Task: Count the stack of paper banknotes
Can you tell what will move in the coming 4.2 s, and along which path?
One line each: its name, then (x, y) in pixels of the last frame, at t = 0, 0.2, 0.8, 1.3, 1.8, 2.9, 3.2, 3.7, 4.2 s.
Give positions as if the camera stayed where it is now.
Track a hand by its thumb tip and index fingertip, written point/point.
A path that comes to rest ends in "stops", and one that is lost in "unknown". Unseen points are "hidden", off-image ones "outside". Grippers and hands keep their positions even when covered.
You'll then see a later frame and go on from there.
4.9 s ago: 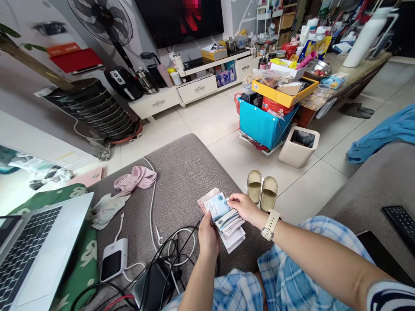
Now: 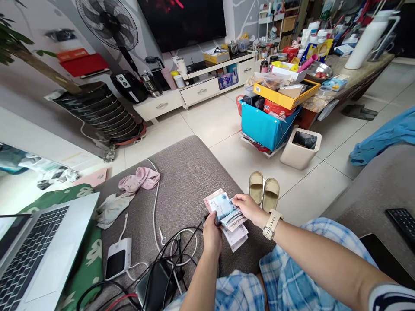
right hand: (230, 200)/(234, 207) (231, 196)/(232, 206) (230, 202)/(232, 207) (229, 202)/(233, 204) (230, 199)/(233, 205) (229, 196)/(232, 205) (229, 202)/(233, 199) (229, 200)/(233, 205) (230, 199)/(232, 205)

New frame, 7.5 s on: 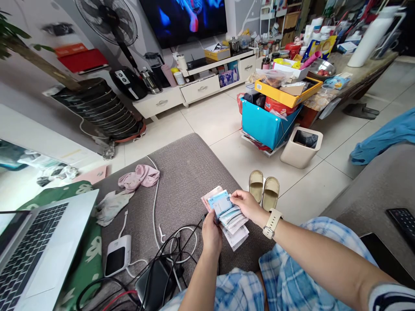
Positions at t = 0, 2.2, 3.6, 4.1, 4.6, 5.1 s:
right hand: (229, 198)/(231, 203) (228, 213)/(228, 197) (229, 201)/(235, 205) (228, 201)/(233, 206) stops

